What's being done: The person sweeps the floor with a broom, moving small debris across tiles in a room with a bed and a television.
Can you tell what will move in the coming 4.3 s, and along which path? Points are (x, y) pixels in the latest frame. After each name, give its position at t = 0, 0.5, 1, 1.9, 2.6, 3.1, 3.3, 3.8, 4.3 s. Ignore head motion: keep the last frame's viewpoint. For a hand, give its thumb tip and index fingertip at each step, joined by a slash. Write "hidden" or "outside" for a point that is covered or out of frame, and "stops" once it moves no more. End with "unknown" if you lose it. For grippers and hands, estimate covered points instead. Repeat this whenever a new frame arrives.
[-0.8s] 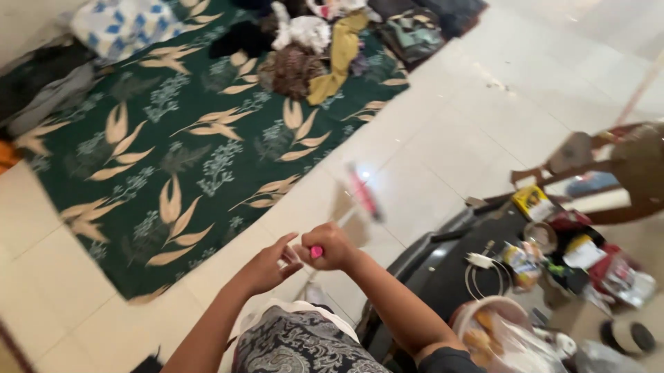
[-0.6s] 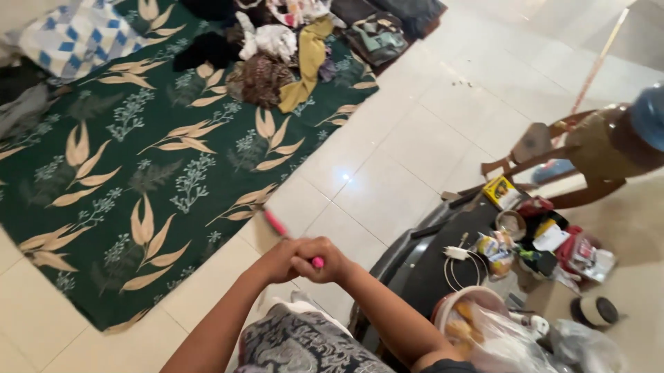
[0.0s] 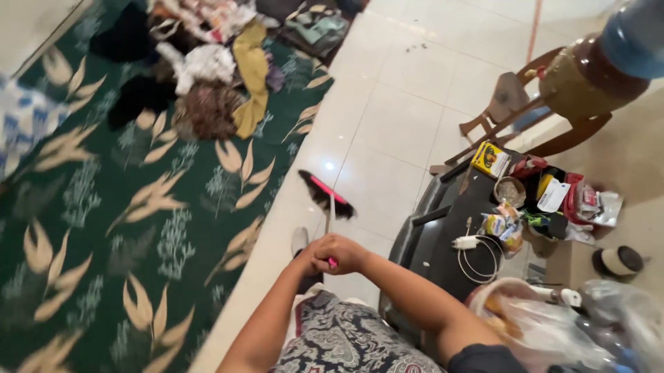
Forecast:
pink and black broom: (329, 208) (386, 158) (392, 111) (412, 70) (314, 262) (314, 188) (349, 149) (336, 188) (252, 361)
left hand: (331, 262)/(339, 239) (383, 207)/(386, 186) (381, 158)/(380, 141) (370, 156)/(357, 154) (345, 215)/(337, 210) (336, 206)/(327, 203) (340, 182)/(329, 175) (308, 207)/(296, 208) (280, 304)/(257, 311)
right hand: (315, 263)/(328, 263) (371, 208)/(370, 202) (371, 165)/(368, 158) (377, 126)/(370, 126) (356, 226)/(364, 236) (332, 209)/(330, 216) (328, 188)/(323, 194) (303, 225)/(298, 230) (270, 321)/(270, 339)

